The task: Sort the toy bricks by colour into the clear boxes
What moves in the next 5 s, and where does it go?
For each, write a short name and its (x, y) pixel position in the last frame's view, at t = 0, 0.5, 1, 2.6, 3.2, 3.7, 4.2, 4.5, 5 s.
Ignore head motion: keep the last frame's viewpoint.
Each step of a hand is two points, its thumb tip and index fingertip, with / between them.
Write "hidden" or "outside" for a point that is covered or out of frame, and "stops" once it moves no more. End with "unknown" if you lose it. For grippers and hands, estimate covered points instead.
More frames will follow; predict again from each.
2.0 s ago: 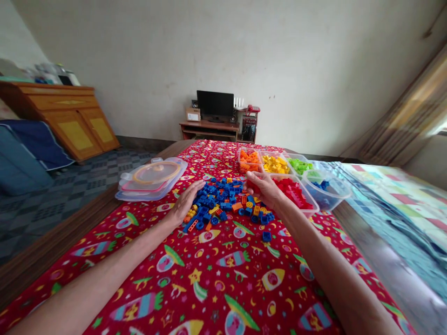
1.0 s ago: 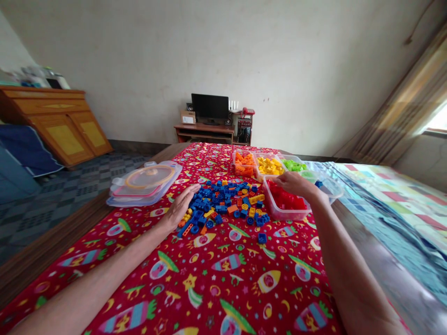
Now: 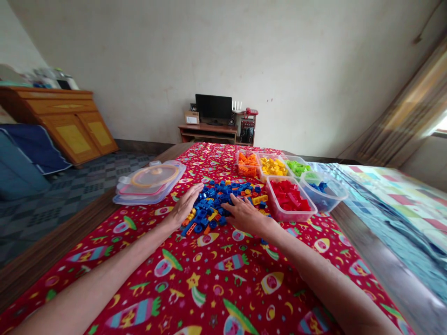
round blue brick: hidden hidden hidden hidden (217, 250) (201, 255) stops
handful of orange bricks: hidden hidden hidden (251, 187) (238, 195) (228, 202) (227, 207) (227, 208) (221, 212)
left hand: (200, 192)/(204, 184) (201, 200)/(204, 189) (207, 206)/(210, 204) unknown
right hand: (228, 219)/(223, 206) (243, 204)/(235, 205) (230, 211)/(227, 215) (246, 180)/(254, 187) (238, 211)/(247, 211) (229, 198)/(232, 206) (225, 194)/(220, 201) (225, 193)/(221, 200) (220, 199)/(223, 202)

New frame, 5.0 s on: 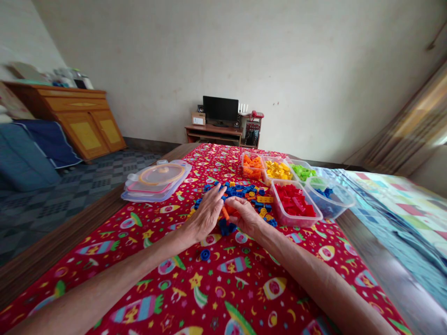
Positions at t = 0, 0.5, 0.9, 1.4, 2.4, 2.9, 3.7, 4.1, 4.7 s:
handful of orange bricks: (226, 213) (237, 211) hidden hidden (255, 156) hidden hidden hidden hidden
left hand: (221, 204)/(226, 189) (219, 198)/(225, 194) (207, 191)/(212, 193) stops
right hand: (225, 200)/(228, 203) (230, 203)/(230, 205) (209, 237)/(205, 233) (206, 239)/(205, 240) (252, 150)/(254, 148) (261, 158)/(258, 163) (257, 196)/(253, 198) (248, 196)/(247, 196) (249, 198)/(244, 202)

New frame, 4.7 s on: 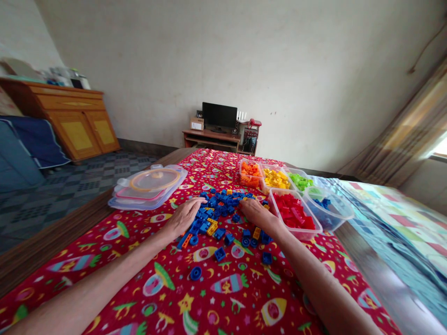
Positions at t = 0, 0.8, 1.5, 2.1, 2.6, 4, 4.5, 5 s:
handful of orange bricks: hidden (238, 204) (241, 195) (243, 187) hidden (237, 189) stops
left hand: (201, 202)/(207, 204) (199, 200)/(207, 201) (189, 234)/(184, 231) (183, 222)/(194, 217) (193, 225)/(195, 225) unknown
right hand: (247, 208)/(241, 211) (232, 188)/(236, 197) (223, 208)/(222, 207) (243, 172)/(242, 183) (237, 199)/(237, 200) (233, 180)/(235, 189) (218, 209)/(216, 211) (217, 212)/(219, 215)

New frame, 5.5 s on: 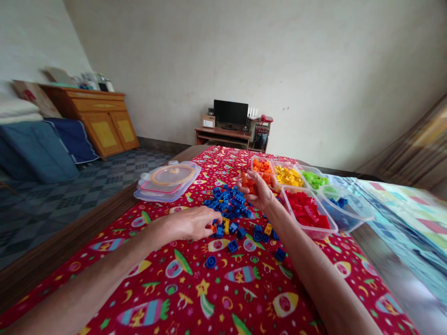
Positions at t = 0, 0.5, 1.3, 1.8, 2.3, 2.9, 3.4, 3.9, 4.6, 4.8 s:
handful of orange bricks: (247, 182) (259, 173) (226, 205) (221, 199) (224, 199) (258, 168) (265, 160) hidden hidden hidden
long flat orange brick: (213, 228) (213, 219) (222, 199) hidden hidden hidden hidden hidden hidden hidden
left hand: (209, 229)/(217, 227) (211, 225)/(211, 228) (224, 198)/(223, 197) (219, 191)/(226, 184) (216, 196)/(222, 177) (205, 190)/(208, 183) (212, 196)/(216, 189) stops
right hand: (245, 171)/(244, 180) (261, 161)/(262, 170) (224, 181)/(220, 199) (218, 192)/(220, 199) (216, 205)/(216, 207) (258, 169)/(261, 170) (262, 157)/(259, 158) (265, 153)/(264, 156) (268, 199)/(269, 205) (268, 214)/(266, 217)

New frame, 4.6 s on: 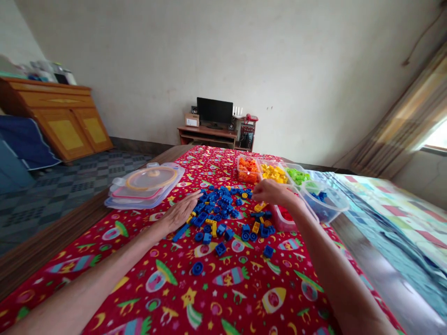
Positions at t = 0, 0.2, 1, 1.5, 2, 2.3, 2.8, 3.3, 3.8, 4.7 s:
pile of mostly blue toy bricks: (220, 211) (220, 211) (220, 211) (220, 211) (220, 211) (220, 211) (220, 211) (220, 211) (220, 211) (219, 202)
left hand: (198, 201)/(202, 195) (198, 200)/(202, 194) (199, 201)/(202, 197) (199, 202)/(203, 197) (199, 201)/(202, 197) (199, 201)/(202, 197) (198, 202)/(201, 196) (198, 201)/(201, 193) (197, 199)/(201, 192) (199, 215)/(201, 200)
right hand: (255, 198)/(256, 204) (256, 213)/(254, 216) (232, 199)/(231, 200) (232, 208)/(227, 199) (232, 208)/(227, 198) (258, 182)/(256, 180) (292, 172)/(289, 170) (291, 166)/(284, 164) (186, 285)/(182, 258) (225, 217)/(224, 219)

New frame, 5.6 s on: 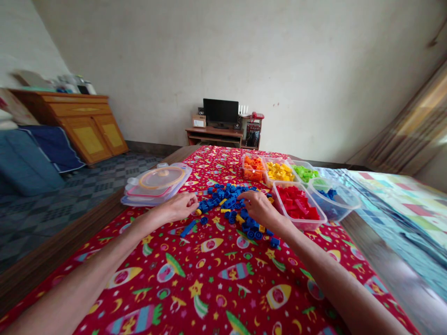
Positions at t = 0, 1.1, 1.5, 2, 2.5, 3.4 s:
round blue brick: hidden (207, 260) (195, 261) stops
left hand: (198, 205)/(194, 208) (206, 205)/(211, 202) (209, 208)/(213, 197) (209, 205)/(214, 204) (206, 194)/(206, 193) (216, 214)/(219, 209)
right hand: (248, 203)/(236, 199) (241, 218)/(237, 219) (234, 212)/(227, 200) (242, 208)/(232, 206) (245, 187)/(241, 191) (228, 216)/(227, 216)

